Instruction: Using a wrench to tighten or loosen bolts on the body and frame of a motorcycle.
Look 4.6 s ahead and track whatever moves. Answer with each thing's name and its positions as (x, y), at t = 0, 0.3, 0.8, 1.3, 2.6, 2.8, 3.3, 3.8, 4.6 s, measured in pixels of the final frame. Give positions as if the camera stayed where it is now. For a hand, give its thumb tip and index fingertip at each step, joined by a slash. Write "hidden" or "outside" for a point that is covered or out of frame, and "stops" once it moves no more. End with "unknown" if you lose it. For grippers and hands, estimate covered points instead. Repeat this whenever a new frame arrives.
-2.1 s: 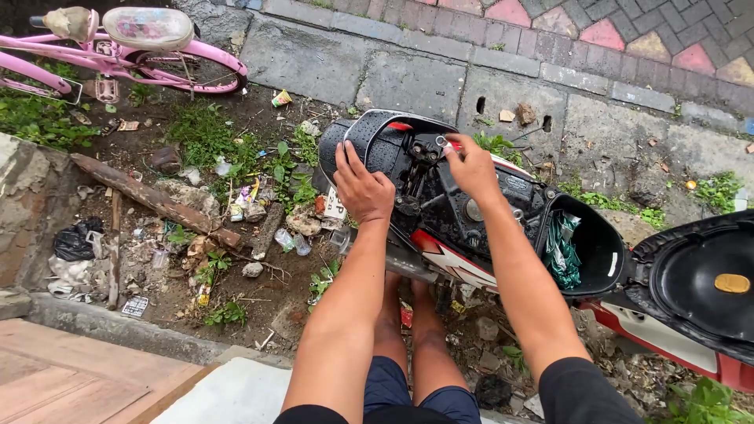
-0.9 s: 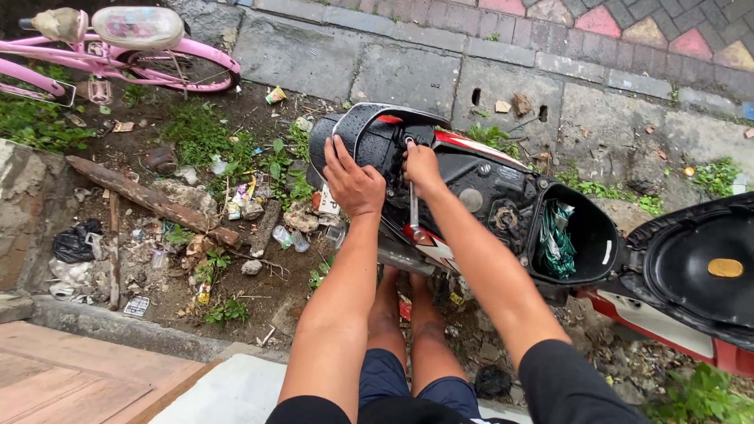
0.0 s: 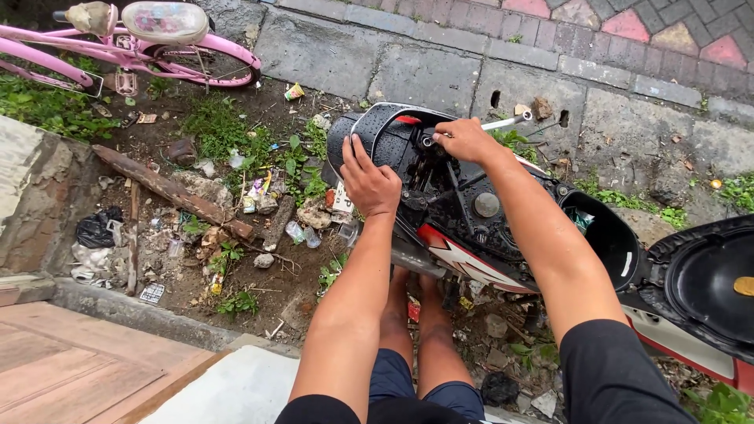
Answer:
silver ring wrench: (477, 128) (480, 139) (422, 192) (468, 164) (450, 179) (447, 188) (464, 167) (474, 145) (455, 171)
right hand: (435, 137)/(438, 143) (432, 139)/(436, 143) (430, 146)/(421, 151) (441, 139)/(440, 147) (454, 127)/(448, 137) (450, 177)/(434, 178) (455, 163)/(454, 158) (462, 143)/(457, 141) (448, 165)/(447, 170)

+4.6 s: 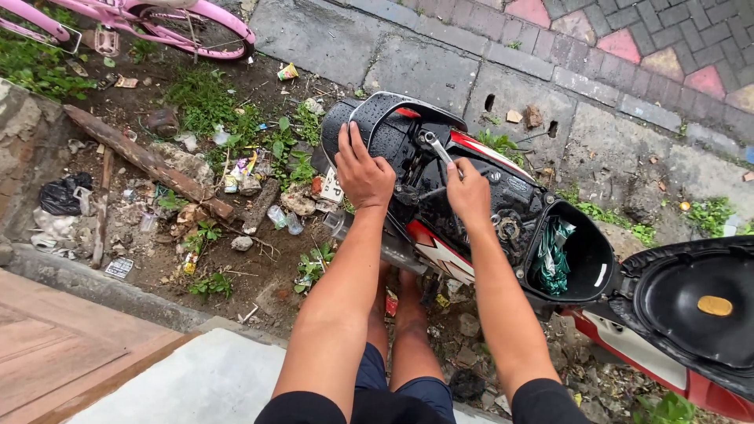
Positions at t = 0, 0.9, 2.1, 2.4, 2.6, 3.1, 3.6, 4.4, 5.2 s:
silver ring wrench: (454, 171) (407, 180) (466, 162) (436, 174) (418, 180) (435, 193) (469, 158) (422, 180) (473, 190)
right hand: (448, 165)/(445, 170) (409, 173)/(403, 170) (462, 162)/(448, 147) (437, 184)/(433, 157) (416, 176)/(419, 163) (437, 199)/(428, 196) (452, 150)/(457, 158) (413, 185)/(417, 183) (474, 200)/(464, 205)

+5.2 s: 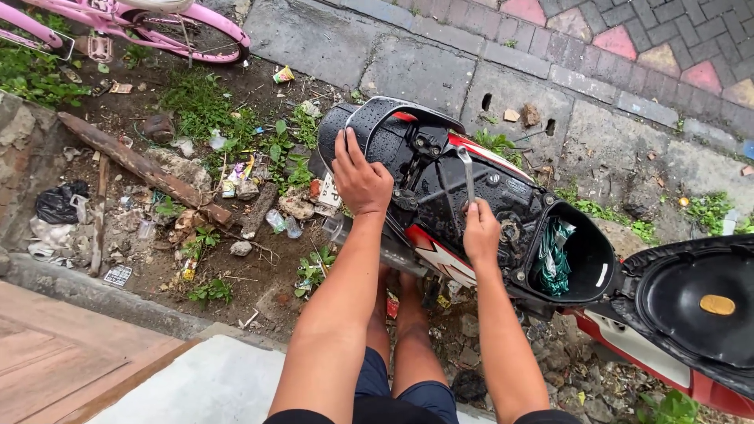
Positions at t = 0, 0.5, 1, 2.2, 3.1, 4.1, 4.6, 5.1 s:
silver ring wrench: (471, 196) (459, 173) (467, 165) (455, 172) (457, 212) (464, 162) (424, 186) (427, 190)
right hand: (472, 205)/(463, 211) (456, 173)/(463, 183) (461, 164)/(466, 171) (446, 176)/(456, 191) (459, 227)/(449, 218) (462, 161)/(464, 167) (420, 187)/(410, 195) (426, 195)/(416, 194)

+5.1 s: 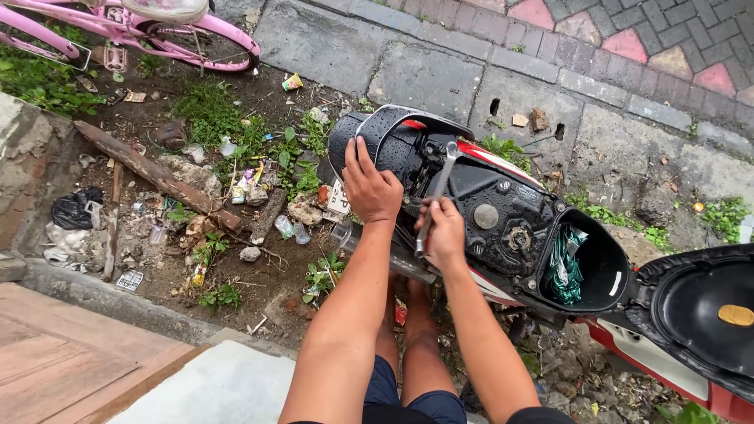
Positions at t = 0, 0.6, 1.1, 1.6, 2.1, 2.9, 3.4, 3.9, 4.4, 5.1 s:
silver ring wrench: (437, 198) (483, 158) (480, 154) (424, 198) (483, 169) (457, 181) (422, 195) (468, 175) (482, 154) (451, 181)
right hand: (436, 202)/(426, 202) (469, 153)/(475, 157) (464, 155)/(470, 165) (427, 190)/(414, 189) (472, 162)/(470, 172) (446, 173)/(450, 192) (425, 184)/(414, 185) (460, 170)/(457, 169) (461, 154)/(462, 158) (444, 181)/(440, 188)

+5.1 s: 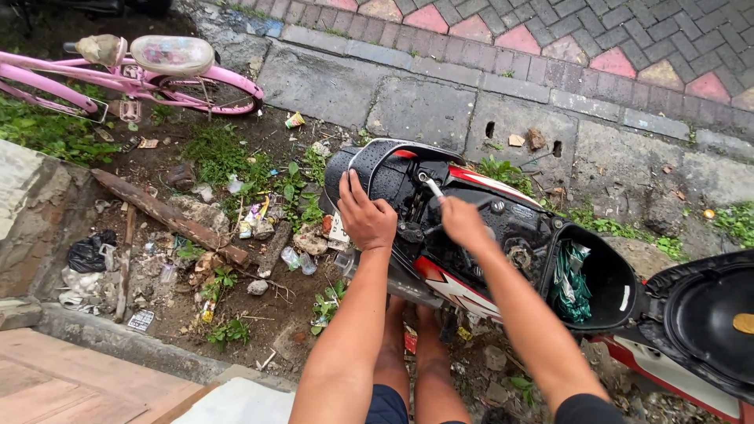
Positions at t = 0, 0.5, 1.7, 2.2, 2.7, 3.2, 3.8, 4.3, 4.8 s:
silver ring wrench: (447, 205) (440, 207) (432, 211) (439, 208) (473, 188) (465, 190) (415, 221) (457, 206) (472, 176)
right hand: (439, 205)/(436, 212) (439, 204)/(430, 212) (421, 215)/(426, 220) (441, 210)/(428, 217) (448, 184)/(457, 188) (443, 182)/(449, 190) (417, 209)/(405, 207) (444, 197)/(443, 196) (446, 174)/(447, 179)

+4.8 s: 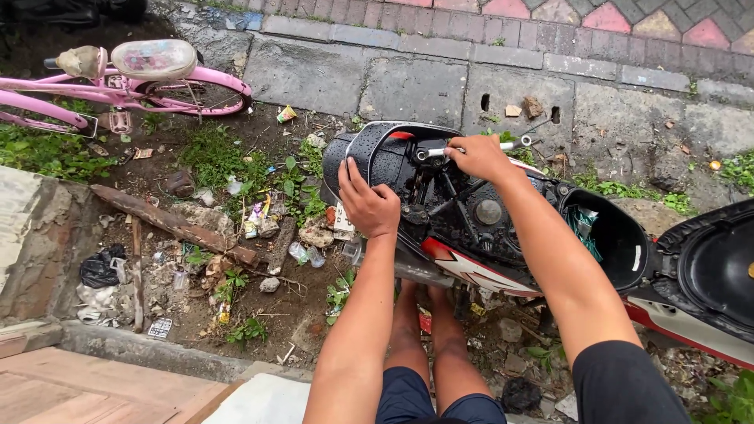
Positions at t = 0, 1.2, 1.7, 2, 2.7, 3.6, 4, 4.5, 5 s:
silver ring wrench: (474, 148) (433, 192) (421, 201) (421, 200) (441, 190) (463, 177) (453, 185) (445, 192) (434, 197)
right hand: (448, 149)/(448, 155) (425, 185)/(425, 186) (420, 218)/(410, 219) (424, 212)/(413, 217) (444, 208)/(435, 216) (478, 177)/(479, 196) (464, 193)/(466, 207) (447, 206)/(454, 220) (436, 218)/(442, 228)

